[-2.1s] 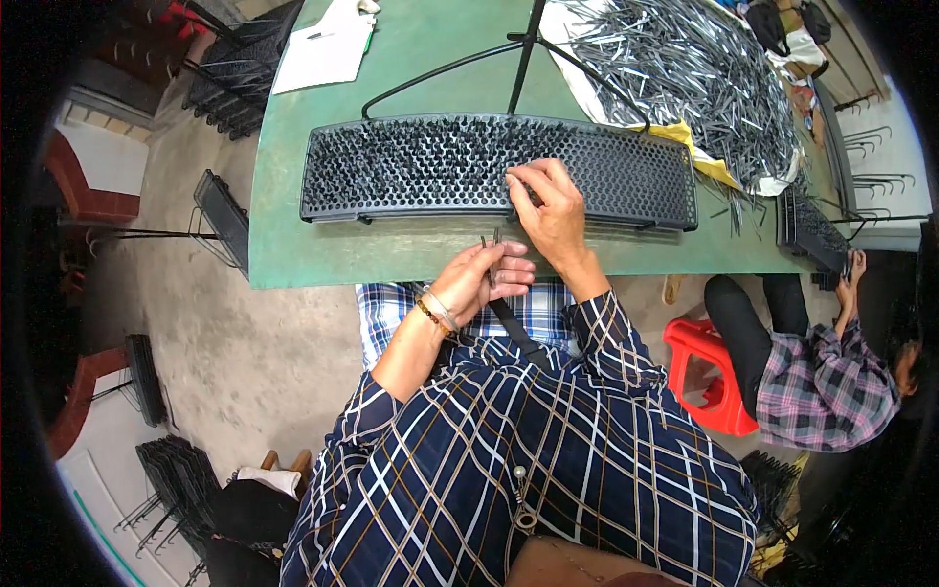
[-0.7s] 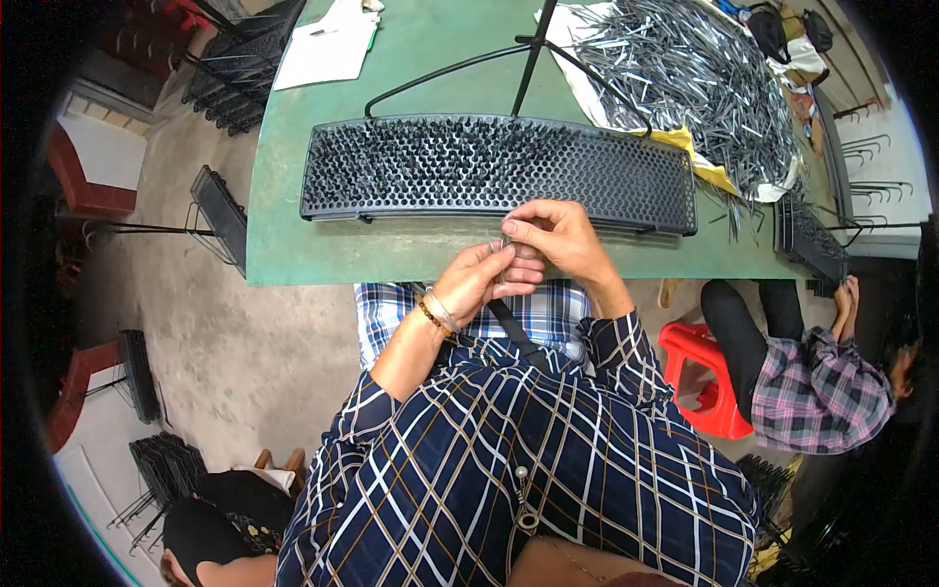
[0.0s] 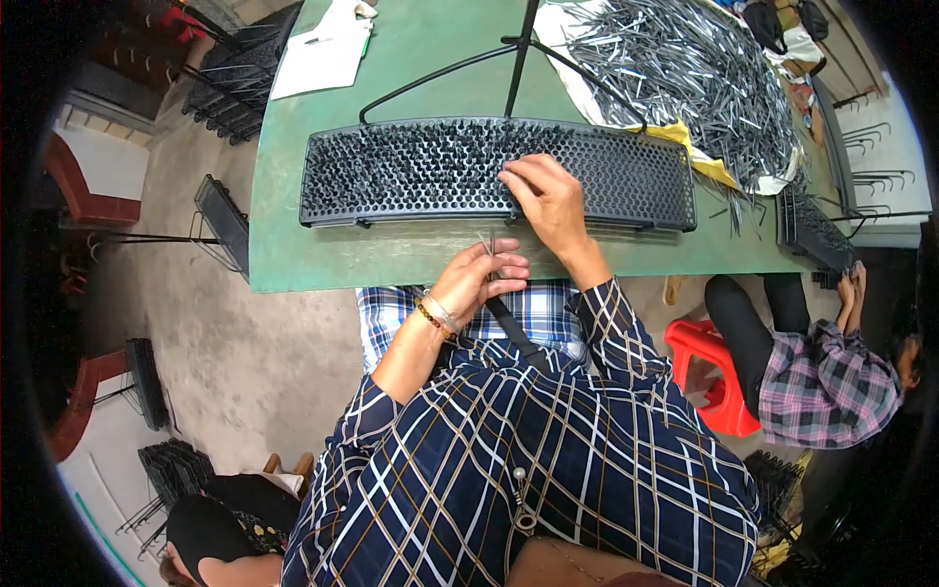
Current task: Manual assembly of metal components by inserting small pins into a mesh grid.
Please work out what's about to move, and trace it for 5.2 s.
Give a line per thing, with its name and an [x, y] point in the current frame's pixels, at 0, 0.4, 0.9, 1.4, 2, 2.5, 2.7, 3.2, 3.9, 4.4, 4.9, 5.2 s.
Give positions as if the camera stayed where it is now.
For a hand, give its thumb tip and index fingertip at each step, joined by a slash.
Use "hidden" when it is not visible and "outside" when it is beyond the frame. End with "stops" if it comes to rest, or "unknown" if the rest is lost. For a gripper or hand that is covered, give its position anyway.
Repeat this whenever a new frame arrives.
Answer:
black mesh grid rack with hanger rod: [497, 173] [497, 173] [497, 173] [497, 173] [497, 173] [497, 173] [497, 173] [497, 173] [510, 172] [464, 177] [435, 196] [493, 186]
small bunch of metal pins: [490, 249] [496, 241] [511, 231] hidden hidden hidden hidden hidden hidden hidden hidden hidden
left hand: [501, 252]/[515, 244] [507, 254]/[517, 243] [511, 247]/[524, 237] [494, 252]/[504, 243] [487, 251]/[495, 242] [481, 249]/[490, 240] [481, 249]/[490, 240] [476, 249]/[486, 238] [308, 218]/[302, 214] [268, 222]/[272, 224] [253, 228]/[244, 224] [541, 125]/[549, 104]
right hand: [509, 174]/[511, 164] [508, 183]/[512, 173] [519, 209]/[513, 208] [547, 150]/[547, 145] [531, 162]/[534, 156] unknown

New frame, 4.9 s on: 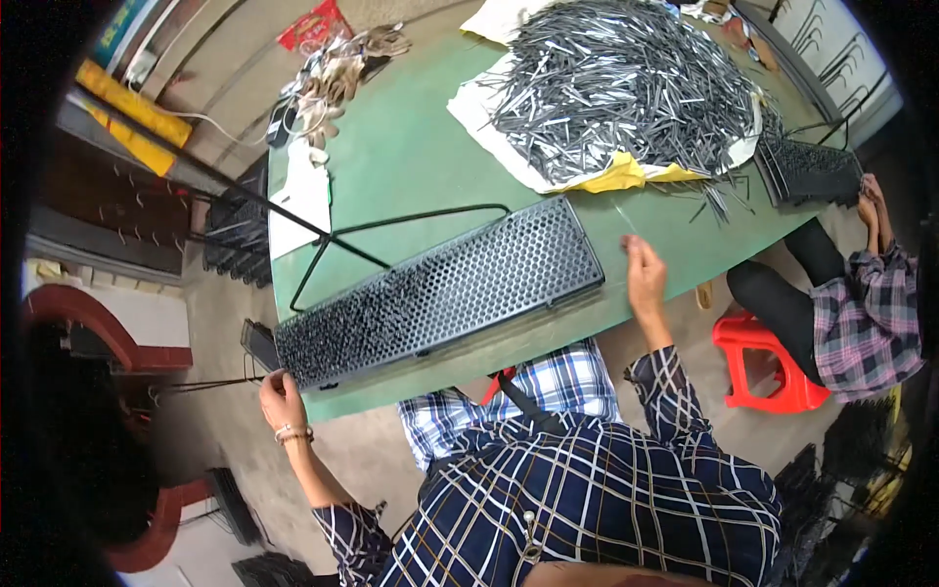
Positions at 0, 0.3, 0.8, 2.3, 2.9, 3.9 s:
black mesh grid rack with hanger rod: [434, 299] [537, 222] stops
left hand: [287, 376]/[279, 373] [454, 242]/[456, 218] [576, 160]/[602, 133] [591, 159]/[591, 143] [591, 169]/[598, 148] [585, 95]/[580, 105]
right hand: [633, 245]/[624, 241] [641, 240]/[644, 236] stops

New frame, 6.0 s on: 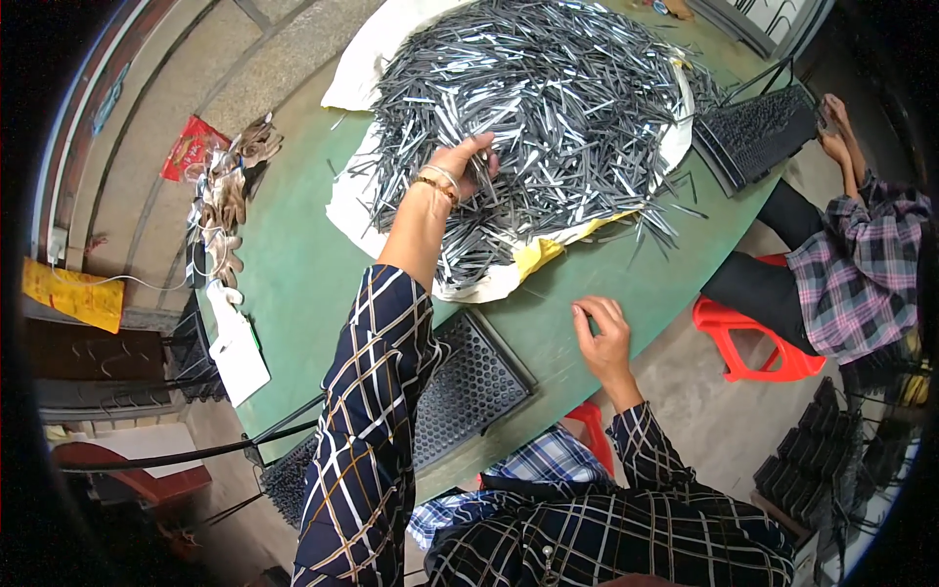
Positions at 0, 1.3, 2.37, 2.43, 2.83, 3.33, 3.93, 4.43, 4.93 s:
thick bundle of metal pins: [472, 158] [464, 138] [488, 138] [489, 148] [501, 161] [484, 170] [476, 193] [467, 181] [458, 299]
left hand: [492, 139]/[484, 143] [497, 139]/[488, 141] [525, 119]/[525, 129] [541, 141]/[535, 144] [532, 168]/[510, 156] [525, 181]/[494, 161] [466, 161]/[469, 166] [495, 171]/[491, 173] [475, 287]/[486, 281]
right hand: [580, 311]/[582, 305] [580, 311]/[581, 305] [595, 209]/[565, 197] [579, 174]/[540, 164] [513, 163]/[492, 160] [509, 161]/[484, 157] [497, 168]/[475, 167] [503, 172]/[483, 171] [486, 232]/[463, 241]

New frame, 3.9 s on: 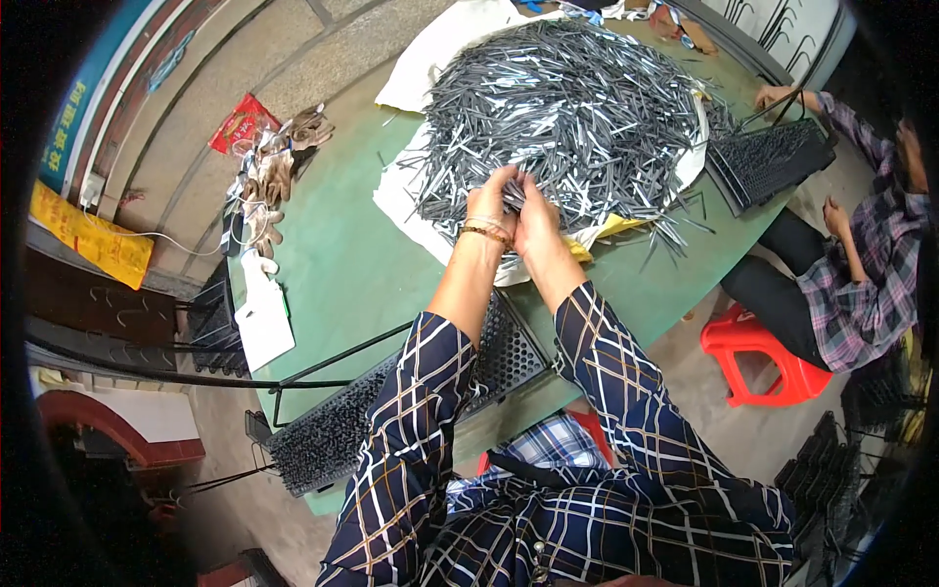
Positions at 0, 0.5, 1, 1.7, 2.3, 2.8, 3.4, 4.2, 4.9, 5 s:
thick bundle of metal pins: [512, 194] [506, 181] [493, 272] [470, 438] [449, 432] [455, 437] [444, 434] stops
single metal pin: hidden hidden hidden [475, 414] [397, 353] hidden hidden hidden hidden hidden
left hand: [507, 164]/[509, 169] [532, 174]/[528, 176] [509, 262]/[518, 259] [487, 442]/[493, 436] [459, 430]/[467, 423] [462, 432]/[469, 424] [453, 432]/[458, 420] [458, 430]/[465, 426] stops
right hand: [532, 175]/[513, 172] [538, 176]/[520, 175] [522, 218]/[500, 228] [465, 401]/[467, 395] [395, 344]/[395, 335] [399, 350]/[396, 343] [416, 396]/[423, 382] [406, 336]/[405, 328] [406, 348]/[406, 342] [405, 350]/[405, 345]

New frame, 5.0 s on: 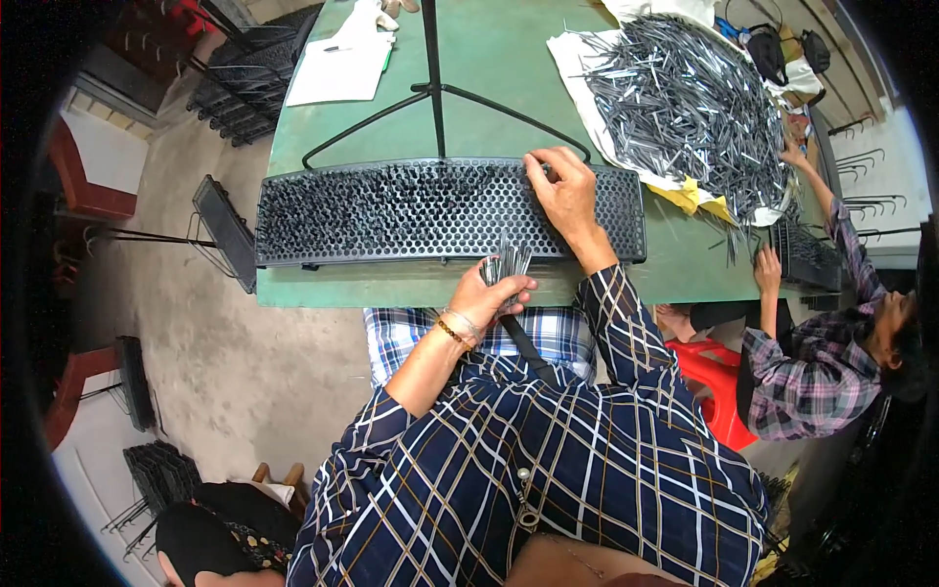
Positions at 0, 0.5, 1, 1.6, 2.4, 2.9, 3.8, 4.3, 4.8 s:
single metal pin: hidden hidden [516, 231] [543, 155] hidden hidden hidden hidden hidden
left hand: [524, 279]/[524, 276] [530, 277]/[530, 272] [534, 274]/[532, 264] [539, 281]/[543, 279] [529, 275]/[532, 273] [529, 261]/[531, 254] [531, 264]/[535, 266] [533, 272]/[534, 273] [529, 261]/[532, 262]
right hand: [532, 162]/[536, 158] [540, 169]/[546, 160] [522, 217]/[518, 218] [559, 148]/[561, 146] [544, 173]/[551, 164] [530, 229]/[527, 233] [567, 155]/[566, 147] [548, 166]/[549, 158] [555, 198]/[550, 193]

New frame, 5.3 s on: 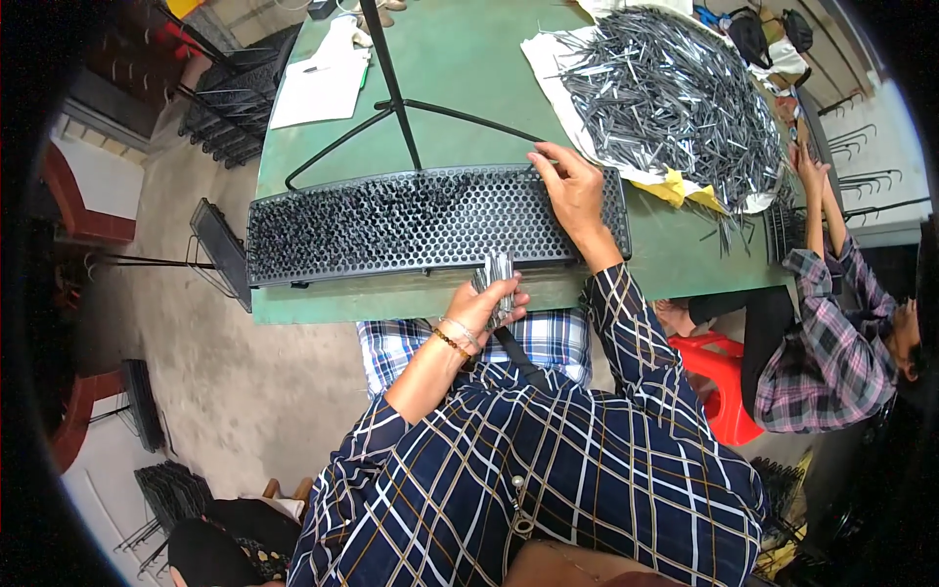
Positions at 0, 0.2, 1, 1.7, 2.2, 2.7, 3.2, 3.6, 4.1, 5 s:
single metal pin: hidden hidden hidden hidden [517, 258] [540, 208] [540, 163] hidden hidden hidden
right hand: [538, 156]/[543, 145] [533, 160]/[538, 152] [512, 245]/[509, 245] [514, 240]/[512, 241] [520, 251]/[516, 246] [546, 201]/[541, 194] [547, 160]/[543, 152] [544, 166]/[540, 159] [545, 170]/[545, 160] [571, 165]/[567, 161]

